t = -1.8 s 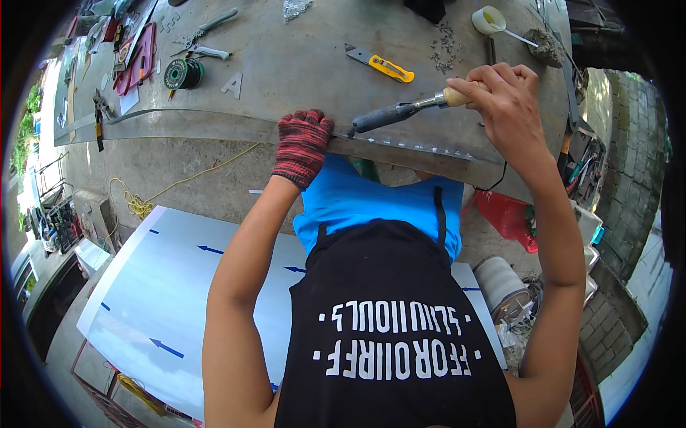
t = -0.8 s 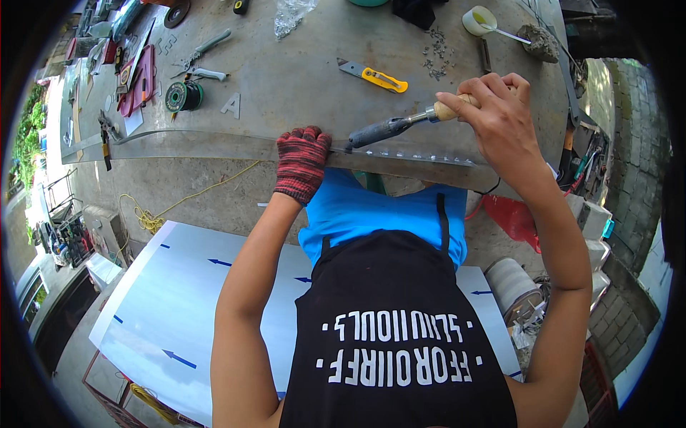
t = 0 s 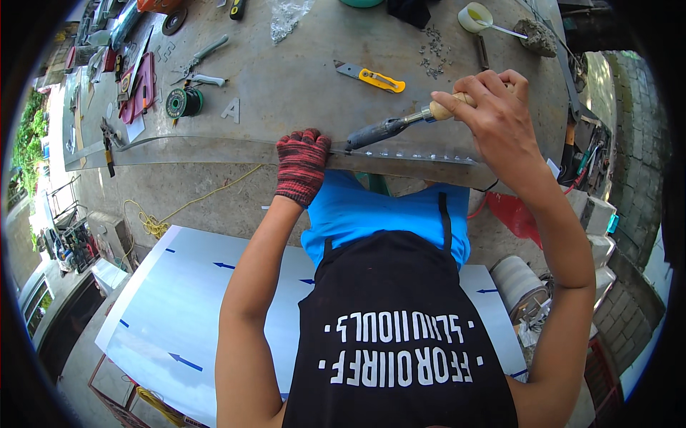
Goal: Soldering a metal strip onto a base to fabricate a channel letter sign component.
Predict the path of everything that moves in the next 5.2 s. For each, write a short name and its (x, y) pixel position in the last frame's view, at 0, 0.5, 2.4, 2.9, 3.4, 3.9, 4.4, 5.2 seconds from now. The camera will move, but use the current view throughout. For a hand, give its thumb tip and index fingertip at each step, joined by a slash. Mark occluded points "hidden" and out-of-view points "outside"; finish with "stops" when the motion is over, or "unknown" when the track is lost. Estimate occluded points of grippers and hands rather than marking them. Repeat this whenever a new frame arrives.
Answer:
soldering iron with wooden handle: (407, 121) (409, 121) (548, 83) (548, 81) (543, 72) (542, 88) stops
long metal strip: (332, 150) (333, 151) (329, 146) (339, 142) (334, 143) (324, 141) (346, 141) (347, 137)
left hand: (320, 150)/(324, 142) (320, 150)/(324, 142) (316, 147)/(320, 138) (327, 143)/(331, 134) (326, 145)/(328, 132) (308, 148)/(317, 133) (333, 141)/(340, 136) (332, 142)/(340, 133)
right hand: (467, 108)/(442, 96) (467, 107)/(444, 95) (543, 106)/(548, 105) (540, 101)/(544, 101) (540, 101)/(545, 102) (410, 160)/(413, 145) (425, 163)/(431, 157) (369, 146)/(374, 143)

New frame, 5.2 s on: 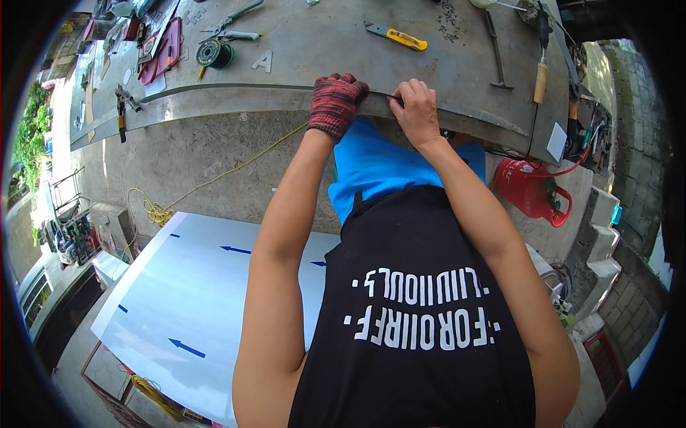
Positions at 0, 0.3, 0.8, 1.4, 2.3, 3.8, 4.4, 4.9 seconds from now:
tiny solder piece: hidden hidden hidden hidden hidden hidden (451, 40) (437, 45)
right hand: (392, 100)/(398, 96) (392, 99)/(398, 96) (396, 101)/(398, 96) (405, 103)/(405, 94) (402, 104)/(403, 88) (466, 49)/(466, 44) (455, 41)/(454, 37) (438, 48)/(440, 45)

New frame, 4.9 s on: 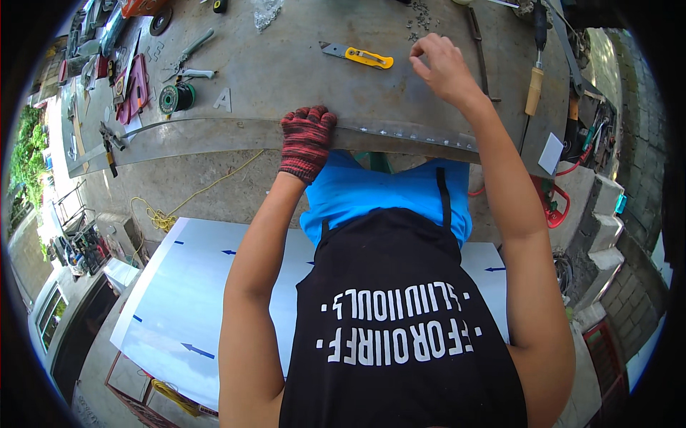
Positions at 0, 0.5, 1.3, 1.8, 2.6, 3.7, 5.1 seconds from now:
thin metal flux applicator stick: (504, 3) (504, 3) (504, 3) (458, 27) (372, 87) (372, 96) hidden
tiny solder piece: (413, 57) (348, 122) hidden hidden hidden hidden hidden
right hand: (414, 60)/(416, 56) (355, 123)/(356, 119) (495, 18)/(494, 18) outside (381, 71)/(383, 71) (375, 91)/(375, 92) outside

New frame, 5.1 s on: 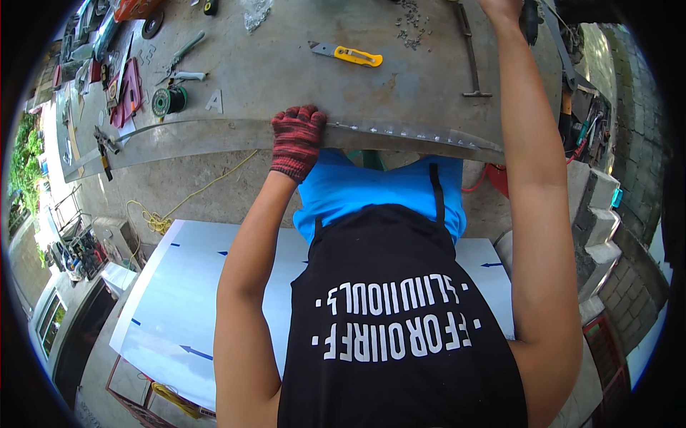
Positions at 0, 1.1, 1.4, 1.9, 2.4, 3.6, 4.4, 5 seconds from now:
soldering iron with wooden handle: (532, 30) (528, 52) (537, 57) (524, 53) (412, 87) (401, 86) (406, 76) (413, 70)
right hand: outside (516, 78)/(526, 80) (529, 82)/(528, 81) (555, 85)/(555, 71) (477, 87)/(472, 68) (460, 87)/(453, 69) (456, 86)/(447, 67) (456, 78)/(447, 63)

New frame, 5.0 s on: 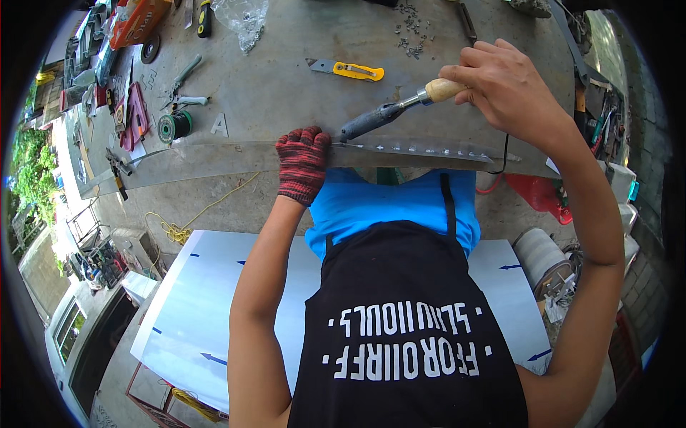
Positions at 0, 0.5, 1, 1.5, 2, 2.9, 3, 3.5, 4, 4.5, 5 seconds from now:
soldering iron with wooden handle: (405, 104) (405, 105) (407, 109) (405, 110) (426, 93) (567, 42) (564, 41) (542, 39) (542, 42) (541, 52) (541, 52)
long metal strip: (334, 143) (334, 144) (334, 144) (331, 145) (332, 143) (342, 134) (342, 133) (340, 131) (341, 131) (310, 132) (323, 133)
left hand: (321, 149)/(325, 138) (320, 149)/(325, 138) (319, 149)/(325, 139) (319, 149)/(324, 138) (320, 149)/(325, 139) (327, 137)/(332, 127) (328, 137)/(333, 126) (327, 135)/(330, 124) (328, 134)/(331, 125) (296, 137)/(298, 126) (313, 136)/(314, 130)
right hand: (461, 91)/(451, 75) (461, 94)/(453, 76) (463, 101)/(454, 82) (459, 104)/(449, 85) (490, 94)/(485, 72) (565, 75)/(569, 69) (563, 75)/(567, 70) (539, 68)/(538, 63) (538, 69)/(543, 67) (420, 144)/(427, 127) (425, 149)/(432, 150)

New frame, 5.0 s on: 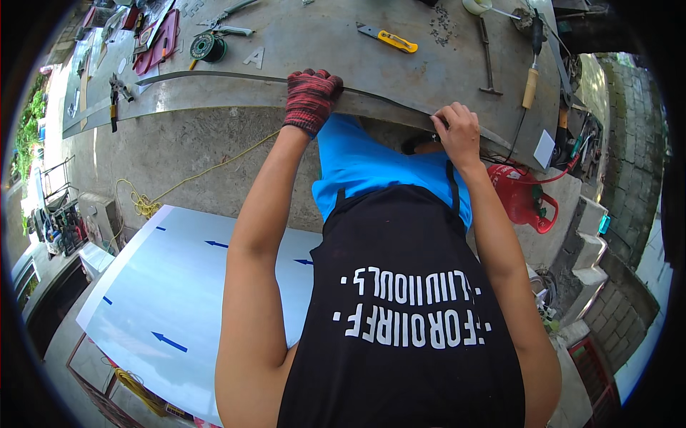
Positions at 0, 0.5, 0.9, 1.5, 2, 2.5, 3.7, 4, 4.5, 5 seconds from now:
left hand: (335, 92)/(338, 87) (350, 92)/(347, 87) (349, 98)/(348, 92) (348, 94)/(349, 88) (349, 97)/(348, 89) (346, 103)/(348, 94) (348, 105)/(345, 94) (342, 106)/(345, 95) (341, 103)/(344, 94) (337, 104)/(343, 95)
right hand: (435, 118)/(441, 119) (390, 105)/(396, 99) (389, 102)/(397, 101) (390, 103)/(397, 102) (382, 102)/(388, 98) (375, 101)/(383, 97) (395, 108)/(401, 105) (394, 110)/(401, 106) (402, 117)/(409, 102) (413, 122)/(416, 103)

